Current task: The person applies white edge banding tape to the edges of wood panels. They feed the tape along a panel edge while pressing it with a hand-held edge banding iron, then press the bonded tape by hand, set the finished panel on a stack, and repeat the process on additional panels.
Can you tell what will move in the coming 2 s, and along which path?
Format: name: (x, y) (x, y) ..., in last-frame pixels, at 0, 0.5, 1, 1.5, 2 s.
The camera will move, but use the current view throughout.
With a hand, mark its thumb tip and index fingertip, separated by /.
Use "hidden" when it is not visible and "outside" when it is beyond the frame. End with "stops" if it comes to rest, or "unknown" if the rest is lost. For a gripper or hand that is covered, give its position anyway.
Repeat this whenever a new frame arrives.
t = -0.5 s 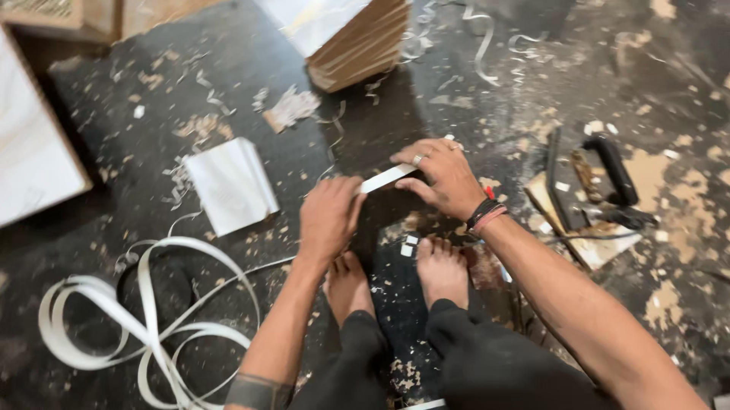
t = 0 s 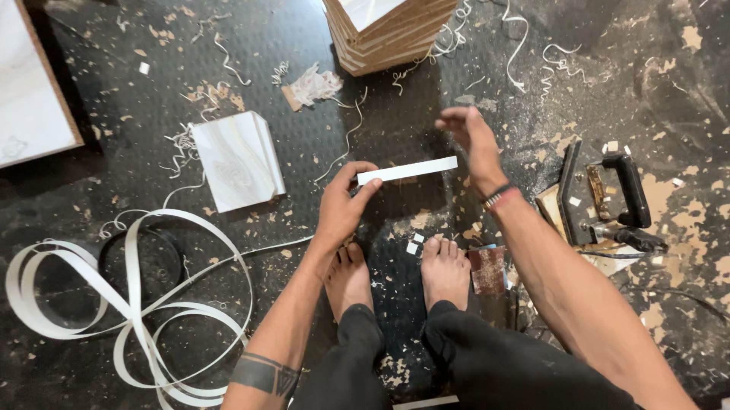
left hand: (378, 181)/(373, 170) (381, 178)/(377, 169) (380, 180)/(375, 168) (426, 188)/(438, 146) (421, 175)/(413, 167)
right hand: (469, 98)/(436, 107) (418, 111)/(416, 124) (493, 77)/(477, 73) (446, 149)/(438, 133) (448, 155)/(437, 146)

